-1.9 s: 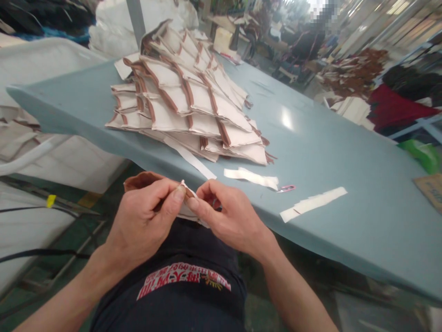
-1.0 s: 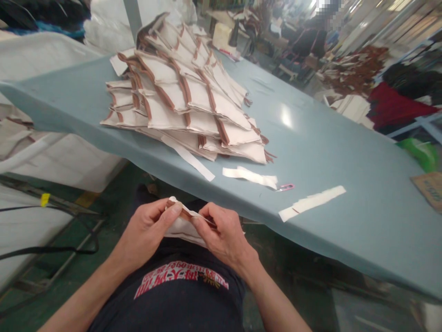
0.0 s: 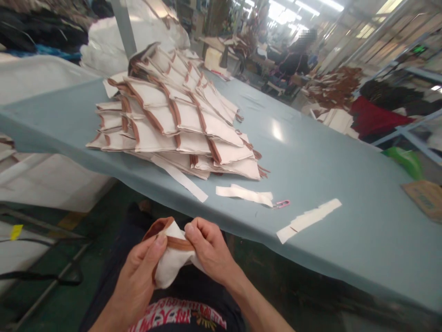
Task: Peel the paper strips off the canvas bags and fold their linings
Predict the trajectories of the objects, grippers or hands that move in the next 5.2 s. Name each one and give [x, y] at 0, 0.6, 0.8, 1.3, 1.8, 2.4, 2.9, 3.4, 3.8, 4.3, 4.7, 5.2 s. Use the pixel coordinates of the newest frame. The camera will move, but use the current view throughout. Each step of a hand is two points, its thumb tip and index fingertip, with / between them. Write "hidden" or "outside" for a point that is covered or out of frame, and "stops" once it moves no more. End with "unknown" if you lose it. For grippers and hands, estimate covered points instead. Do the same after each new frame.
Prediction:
cream canvas bag with brown lining: [173, 253] [167, 249] [159, 250] [184, 277] [176, 287] [173, 320] [162, 321] [167, 320] [172, 314] [171, 315] [169, 316] [173, 287]
white paper strip: [180, 178] [172, 170] [175, 174] [199, 203] [187, 229] [169, 265] [168, 256] [175, 245] [176, 244] [192, 248] [181, 265] [203, 282]
left hand: [167, 231]/[177, 243] [149, 229]/[153, 244] [148, 220]/[147, 222] [180, 236]/[181, 228] [180, 248]/[185, 243] [177, 255]/[165, 273] [167, 256]/[174, 257] [168, 261]/[181, 242] [166, 252]/[180, 242] unknown
right hand: [184, 221]/[192, 240] [183, 178]/[184, 182] [184, 176]/[189, 185] [198, 170]/[199, 189] [187, 188]/[188, 211] [203, 253]/[202, 261] [164, 261]/[166, 252] [182, 247]/[171, 242] [187, 240]/[173, 240] [191, 235]/[187, 245] [182, 256]/[177, 270] [212, 269]/[206, 286]

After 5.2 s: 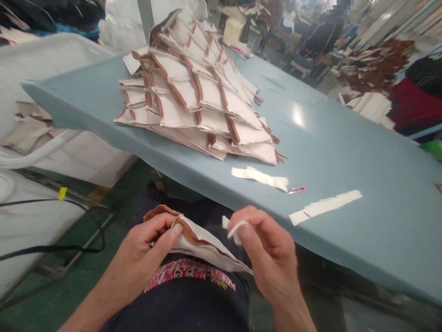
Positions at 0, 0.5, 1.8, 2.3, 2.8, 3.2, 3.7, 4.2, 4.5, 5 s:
cream canvas bag with brown lining: [198, 242] [189, 217] [188, 233] [184, 229] [175, 207] [181, 210] [184, 240] [184, 238] [180, 239] [190, 241]
white paper strip: [233, 230] [196, 207] [201, 214] [199, 231] [195, 244] [193, 242] [196, 239] [199, 231] [203, 245] [212, 246]
left hand: [185, 225]/[188, 241] [188, 203]/[194, 212] [186, 210]/[191, 219] [183, 213]/[187, 228] [183, 218]/[186, 231] [186, 222]/[187, 236] [184, 222]/[179, 234] [183, 215]/[186, 225] [181, 212]/[184, 223] [194, 213]/[196, 230]
right hand: [238, 225]/[229, 241] [199, 204]/[192, 212] [189, 207]/[195, 212] [180, 207]/[192, 212] [186, 208]/[191, 216] [185, 211]/[193, 215] [186, 204]/[187, 208] [187, 223]/[197, 221] [196, 267]/[209, 278] [230, 227]/[231, 212]

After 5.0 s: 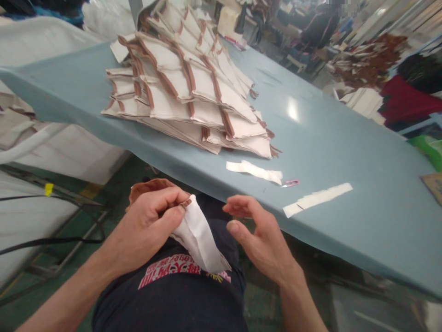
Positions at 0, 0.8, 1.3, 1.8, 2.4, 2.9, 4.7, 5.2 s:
cream canvas bag with brown lining: [181, 234] [181, 237] [183, 251] [185, 252] [187, 259] [182, 255] [187, 254] [192, 256]
white paper strip: [203, 238] [202, 242] [193, 256] [204, 256] [202, 261] [200, 261] [183, 276] [178, 278]
left hand: [184, 206]/[187, 223] [183, 210]/[184, 225] [181, 217]/[182, 231] [185, 221]/[186, 237] [183, 225]/[188, 241] [186, 221]/[185, 234] [161, 209]/[173, 215] unknown
right hand: [223, 219]/[224, 205] [200, 236]/[208, 222] [177, 246]/[182, 207] [166, 246]/[183, 218] [165, 246]/[183, 220] [172, 238]/[204, 220] [163, 224]/[192, 222] [171, 221]/[180, 233]

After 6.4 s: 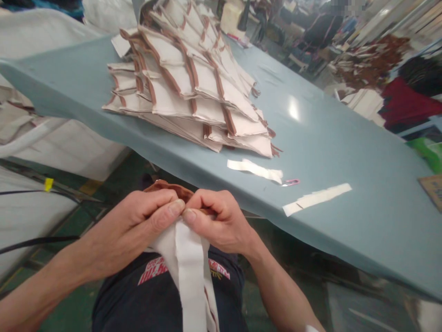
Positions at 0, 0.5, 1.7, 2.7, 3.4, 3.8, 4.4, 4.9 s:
cream canvas bag with brown lining: [177, 254] [179, 254] [181, 253] [197, 259] [203, 263] [200, 252] [209, 245] [224, 249]
white paper strip: [191, 275] [196, 276] [193, 275] [187, 283] [191, 285] [189, 276] [212, 277] [214, 267]
left hand: [183, 203]/[162, 232] [186, 214]/[159, 241] [187, 211]/[159, 234] [185, 221]/[165, 245] [185, 224]/[159, 252] [189, 220]/[159, 241] [190, 233]/[174, 262] [202, 225]/[174, 250]
right hand: [165, 224]/[195, 226] [178, 224]/[199, 237] [176, 220]/[192, 224] [187, 224]/[188, 235] [189, 225]/[195, 238] [193, 219]/[192, 232] [189, 229]/[198, 228] [203, 227]/[220, 229]

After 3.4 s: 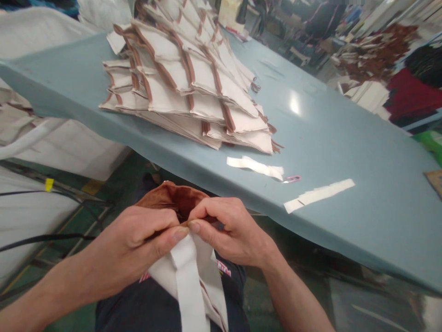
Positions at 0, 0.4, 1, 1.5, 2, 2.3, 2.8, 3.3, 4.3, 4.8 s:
cream canvas bag with brown lining: [200, 262] [198, 251] [207, 244] [222, 247] [220, 240] [219, 240] [213, 239] [214, 237] [201, 248] [197, 248]
white paper strip: [189, 284] [186, 275] [209, 277] [211, 266] [211, 260] [211, 256] [215, 268] [218, 264] [219, 260] [219, 257]
left hand: [182, 222]/[156, 251] [186, 218]/[156, 240] [187, 232]/[171, 261] [200, 223]/[171, 249] [197, 214]/[177, 240] [196, 215]/[176, 242] [196, 219]/[176, 250] [209, 217]/[181, 243] [212, 213]/[186, 237] [211, 214]/[188, 234]
right hand: [186, 224]/[193, 237] [190, 217]/[189, 230] [185, 228]/[196, 227] [199, 226]/[218, 228] [198, 213]/[214, 218] [193, 221]/[211, 217] [195, 224]/[206, 220] [204, 220]/[210, 220] [198, 212]/[207, 218] [194, 213]/[205, 218]

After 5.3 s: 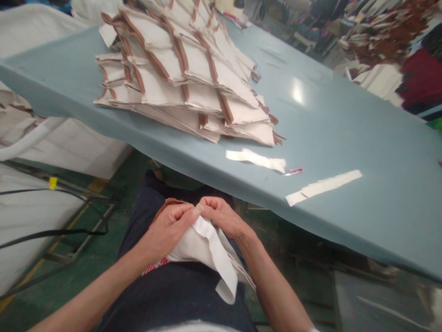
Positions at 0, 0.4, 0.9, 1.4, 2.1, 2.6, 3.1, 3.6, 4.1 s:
cream canvas bag with brown lining: [196, 243] [195, 242] [200, 228] [208, 233] [211, 247] [202, 241] [206, 226] [200, 226] [193, 222]
white paper strip: [218, 253] [216, 250] [206, 248] [196, 252] [196, 269] [196, 250] [197, 235] [195, 237] [190, 225]
left hand: [209, 211]/[191, 230] [207, 208]/[187, 228] [199, 204]/[174, 225] [187, 206]/[161, 226] [186, 219]/[161, 243] [190, 206]/[169, 231] [182, 189]/[179, 224] [190, 195]/[163, 218] [180, 185]/[170, 209]
right hand: [191, 209]/[204, 215] [189, 207]/[203, 214] [183, 197]/[203, 206] [175, 211]/[211, 207] [168, 232]/[205, 220] [181, 199]/[204, 205] [185, 192]/[211, 200] [184, 190]/[205, 197] [186, 193]/[186, 178]

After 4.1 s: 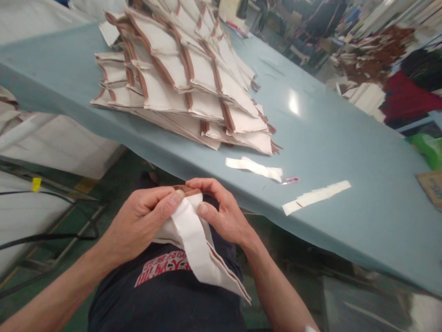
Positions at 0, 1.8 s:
cream canvas bag with brown lining: [197, 236] [158, 222]
left hand: [184, 197]/[173, 222] [162, 186]/[153, 209]
right hand: [192, 208]/[188, 187] [210, 266]/[215, 263]

